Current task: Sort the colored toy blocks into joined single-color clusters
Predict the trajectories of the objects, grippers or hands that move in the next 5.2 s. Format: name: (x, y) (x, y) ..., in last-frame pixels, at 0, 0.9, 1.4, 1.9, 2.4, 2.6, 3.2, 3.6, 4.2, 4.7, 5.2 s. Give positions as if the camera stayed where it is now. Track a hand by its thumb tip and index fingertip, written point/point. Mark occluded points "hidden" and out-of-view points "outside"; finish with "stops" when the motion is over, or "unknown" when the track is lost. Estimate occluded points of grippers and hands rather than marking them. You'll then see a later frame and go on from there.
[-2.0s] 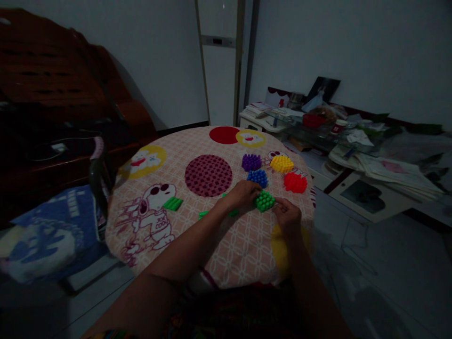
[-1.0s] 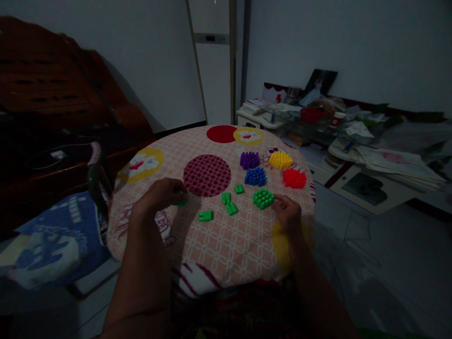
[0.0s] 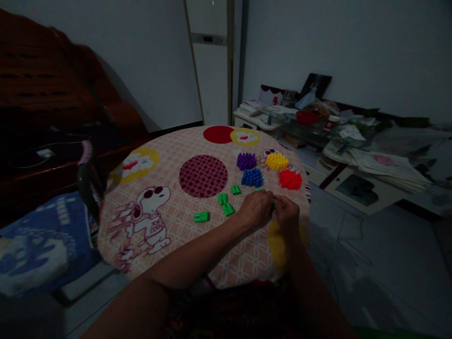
green block cluster: (271, 201) (262, 201) (262, 201) (262, 201) (267, 201) (268, 201) (262, 203) stops
green block: (201, 217) (203, 215) (203, 215) (244, 201) hidden hidden hidden hidden hidden hidden hidden
green block: (236, 189) (236, 189) (236, 189) (236, 189) (236, 189) (236, 189) (237, 190) (244, 185) (252, 188) hidden hidden
left hand: (270, 206)/(270, 203) (248, 195)/(249, 177) (202, 220)/(203, 216) (243, 205)/(249, 203) (261, 211)/(265, 211) (263, 209)/(266, 209) (236, 188)/(234, 187) (243, 189)/(243, 185) (253, 192)/(253, 188) (246, 185)/(246, 188) (248, 191)/(244, 191)

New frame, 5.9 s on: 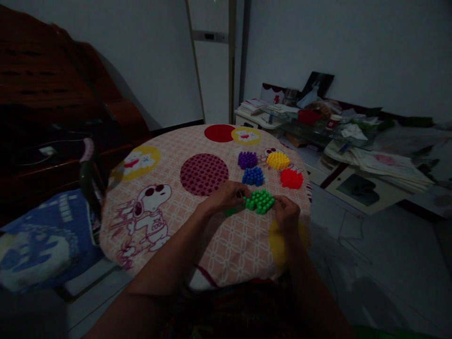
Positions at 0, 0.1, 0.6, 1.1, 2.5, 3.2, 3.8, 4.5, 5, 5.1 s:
green block cluster: (261, 202) (261, 202) (260, 202) (260, 202) (256, 195) (263, 202) (263, 202) (272, 208) (261, 204) (261, 204)
green block: (230, 212) (230, 212) (230, 212) (230, 212) (230, 212) (231, 212) (256, 210) hidden hidden hidden
left hand: (242, 202)/(248, 200) (244, 203)/(250, 201) (236, 192)/(239, 190) (225, 200)/(225, 196) (276, 207)/(276, 204) (229, 212)/(229, 207) (251, 210)/(258, 210) (268, 218)/(277, 204) (251, 190)/(251, 176) (236, 181)/(237, 175)

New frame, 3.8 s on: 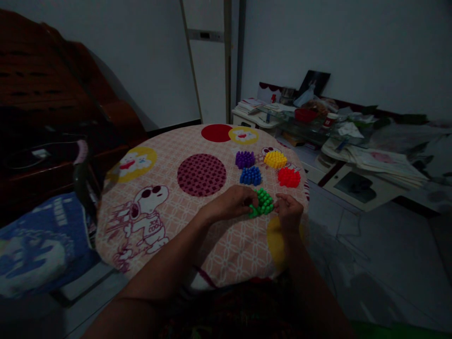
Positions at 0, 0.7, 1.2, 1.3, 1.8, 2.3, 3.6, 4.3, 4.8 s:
green block cluster: (263, 202) (270, 207) (259, 203) (259, 203) (257, 203) (206, 182) hidden hidden hidden
blue block cluster: (251, 175) (251, 175) (251, 175) (251, 175) (251, 175) (246, 177) (191, 190) (191, 190) hidden
purple block cluster: (244, 159) (244, 159) (244, 159) (244, 159) (244, 159) (244, 159) (230, 155) (217, 163) (217, 163)
red block cluster: (288, 177) (288, 177) (288, 177) (288, 177) (288, 177) (288, 177) hidden (206, 177) hidden
yellow block cluster: (275, 159) (275, 159) (275, 159) (275, 159) (275, 159) (275, 159) (275, 159) (276, 160) (250, 166)
left hand: (249, 210)/(256, 210) (266, 217)/(275, 203) (249, 190)/(249, 175) (234, 181)/(235, 174) (252, 224)/(251, 186) (192, 179)/(188, 167) unknown
right hand: (280, 200)/(275, 196) (279, 200)/(275, 197) (279, 200)/(275, 196) (279, 200)/(275, 196) (272, 196)/(271, 190) (252, 174)/(249, 166) (238, 152)/(237, 146) (261, 142)/(263, 136) (247, 156)/(249, 155)

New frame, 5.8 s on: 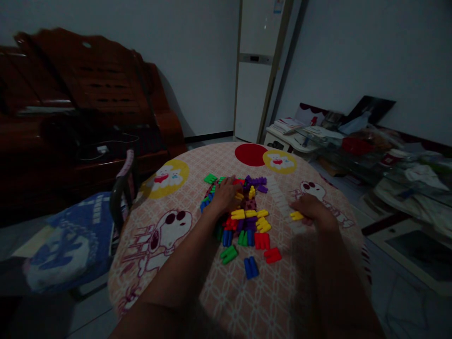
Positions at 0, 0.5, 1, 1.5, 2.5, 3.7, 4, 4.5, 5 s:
yellow block: hidden hidden hidden hidden hidden (244, 199) (291, 190) stops
left hand: (239, 202)/(242, 193) (213, 187)/(212, 185) (234, 194)/(244, 186) (230, 215)/(243, 199) (242, 207)/(244, 199) (219, 188)/(218, 178) stops
right hand: (291, 203)/(295, 210) (253, 200)/(248, 191) (254, 204)/(250, 204) (268, 195)/(264, 194) (259, 201)/(256, 201) (246, 199)/(247, 199) (292, 188)/(294, 188) (296, 191)/(297, 188) (268, 198)/(269, 197)

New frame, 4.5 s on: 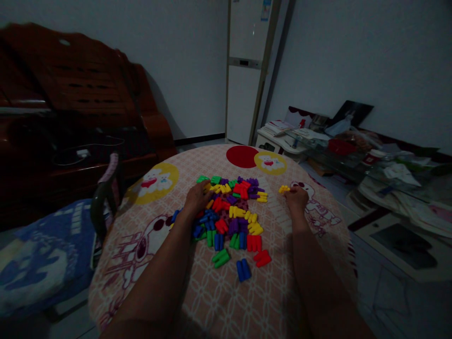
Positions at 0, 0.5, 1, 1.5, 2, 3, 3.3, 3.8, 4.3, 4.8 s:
yellow block: (262, 197) (262, 197) (283, 190) hidden hidden hidden hidden hidden hidden hidden
yellow block: (251, 218) (251, 218) (251, 218) (251, 218) (250, 217) (284, 193) (284, 193) hidden hidden hidden
right hand: (287, 191)/(288, 189) (260, 199)/(261, 198) (287, 192)/(284, 190) (276, 191)/(274, 190) (252, 219)/(248, 217) (288, 192)/(287, 192) (287, 195)/(287, 195) (279, 197)/(278, 196) (253, 223)/(253, 223) (239, 209)/(233, 203)

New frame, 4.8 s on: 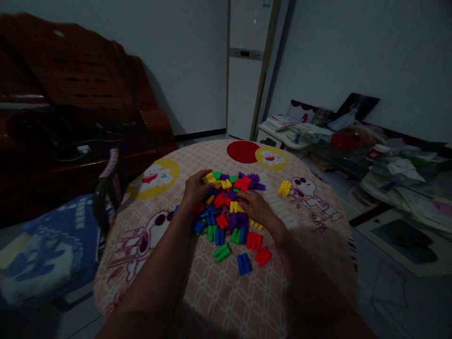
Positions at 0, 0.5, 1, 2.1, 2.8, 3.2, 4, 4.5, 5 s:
yellow block: (209, 177) (237, 194) (282, 187) hidden hidden hidden hidden hidden hidden
yellow block: hidden hidden hidden (220, 185) (231, 177) (248, 190) (278, 182) (278, 182) hidden
yellow block: hidden hidden hidden (227, 186) (227, 186) hidden hidden (228, 185) (239, 185)
left hand: (214, 183)/(212, 171) (238, 197)/(240, 189) (232, 190)/(234, 185) (217, 186)/(218, 182) (229, 180)/(228, 175) (249, 191)/(248, 189) (233, 182)/(235, 178) (226, 189)/(231, 179) (241, 190)/(242, 182)
right hand: (240, 204)/(234, 199) (241, 196)/(238, 196) (285, 187)/(284, 186) (270, 188)/(270, 190) (255, 189)/(251, 184) (251, 190)/(247, 186) (278, 181)/(276, 179) (274, 180)/(273, 179) (246, 188)/(243, 186)

